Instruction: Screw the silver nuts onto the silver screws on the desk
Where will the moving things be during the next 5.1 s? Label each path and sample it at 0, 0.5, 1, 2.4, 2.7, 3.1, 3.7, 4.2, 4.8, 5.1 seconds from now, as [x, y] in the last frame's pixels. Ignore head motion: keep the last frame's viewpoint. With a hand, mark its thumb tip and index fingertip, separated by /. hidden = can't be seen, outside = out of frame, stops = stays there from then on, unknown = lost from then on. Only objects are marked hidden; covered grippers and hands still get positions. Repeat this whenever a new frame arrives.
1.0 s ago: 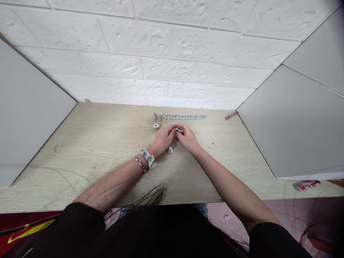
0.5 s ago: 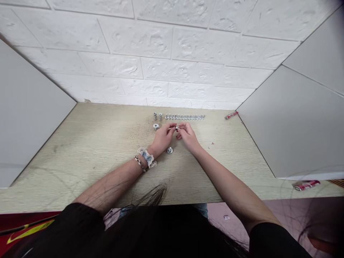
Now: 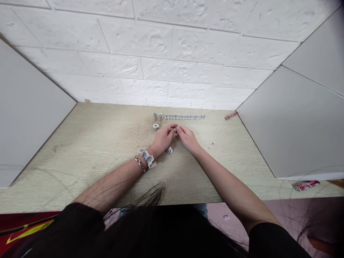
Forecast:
left hand: [176, 129]/[178, 126] [174, 129]/[178, 128] [174, 128]/[178, 128] [176, 127]/[175, 129] [177, 128]/[176, 128] [180, 133]/[181, 130] [178, 129]/[172, 131] [179, 128]/[171, 136] stops
right hand: [176, 127]/[174, 132] [175, 132]/[175, 130] [175, 133]/[176, 128] [174, 133]/[173, 129] [179, 133]/[176, 129] [179, 123]/[176, 135] [175, 126]/[176, 133] [175, 127]/[174, 131] [174, 135]/[174, 131] [175, 132]/[175, 129]

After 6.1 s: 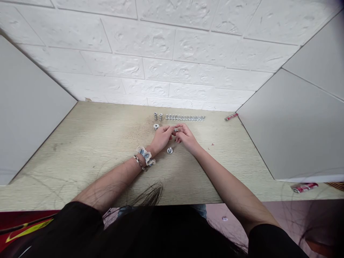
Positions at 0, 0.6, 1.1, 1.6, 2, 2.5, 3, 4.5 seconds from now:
right hand: [175, 132]/[176, 129] [175, 128]/[176, 133] [177, 126]/[176, 133] [176, 125]/[176, 138] [175, 133]/[175, 131] stops

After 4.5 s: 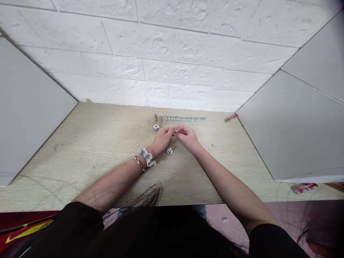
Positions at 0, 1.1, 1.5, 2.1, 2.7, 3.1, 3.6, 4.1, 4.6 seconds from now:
right hand: [176, 134]/[177, 133] [178, 127]/[175, 135] [176, 131]/[176, 132] [183, 126]/[181, 134] [176, 128]/[174, 134] [176, 133]/[174, 131] [181, 129]/[178, 129] [177, 127]/[175, 136] [175, 134]/[176, 130]

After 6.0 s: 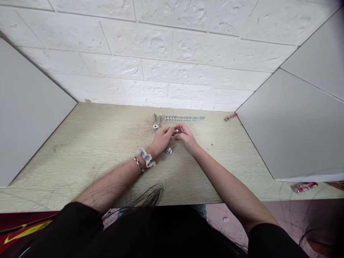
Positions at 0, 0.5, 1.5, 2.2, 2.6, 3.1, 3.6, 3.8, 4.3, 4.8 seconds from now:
right hand: [177, 136]/[176, 129] [178, 125]/[176, 137] [178, 131]/[176, 132] [178, 125]/[175, 135] [174, 130]/[173, 131] [181, 124]/[179, 134] [176, 127]/[178, 136] [176, 135]/[176, 130] [179, 123]/[178, 136] [176, 127]/[176, 134]

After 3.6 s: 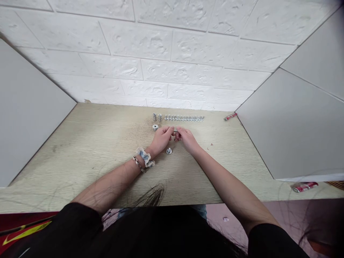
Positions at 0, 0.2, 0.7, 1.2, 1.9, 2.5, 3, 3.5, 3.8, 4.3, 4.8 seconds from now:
right hand: [176, 127]/[178, 136] [176, 135]/[176, 130] [179, 123]/[178, 136] [176, 126]/[176, 134] [179, 127]/[177, 134] [177, 125]/[178, 138] [173, 129]/[174, 130] [176, 130]/[176, 127] [174, 136]/[171, 136] [175, 137]/[173, 138] [171, 135]/[171, 135]

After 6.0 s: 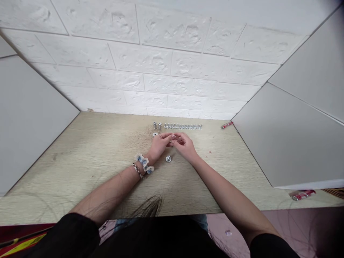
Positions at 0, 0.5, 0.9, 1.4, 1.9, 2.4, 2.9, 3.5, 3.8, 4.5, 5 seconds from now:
silver sleeve nut: [175, 137] [177, 137] [178, 131] [157, 130] [156, 132] [156, 131] hidden hidden hidden hidden hidden
small silver screw: [173, 138] [175, 139] [176, 139] [176, 140] [180, 145] [180, 144] [175, 137] [168, 135] [180, 128] [203, 126] [201, 127]
left hand: [177, 136]/[178, 135] [177, 135]/[178, 137] [178, 138]/[177, 144] [176, 141]/[174, 150] [180, 146]/[177, 154] [179, 146]/[176, 154] [175, 138]/[176, 143] [170, 131]/[173, 138] [168, 130]/[174, 134] [173, 137]/[175, 142] [166, 132]/[170, 136]
right hand: [172, 140]/[171, 136] [174, 141]/[172, 137] [177, 133]/[174, 127] [161, 133]/[156, 134] [158, 136]/[155, 137] [157, 136]/[154, 137] [162, 125]/[161, 129] [171, 139]/[170, 142] [184, 128]/[182, 128] [208, 126]/[204, 123] [167, 157]/[174, 154]

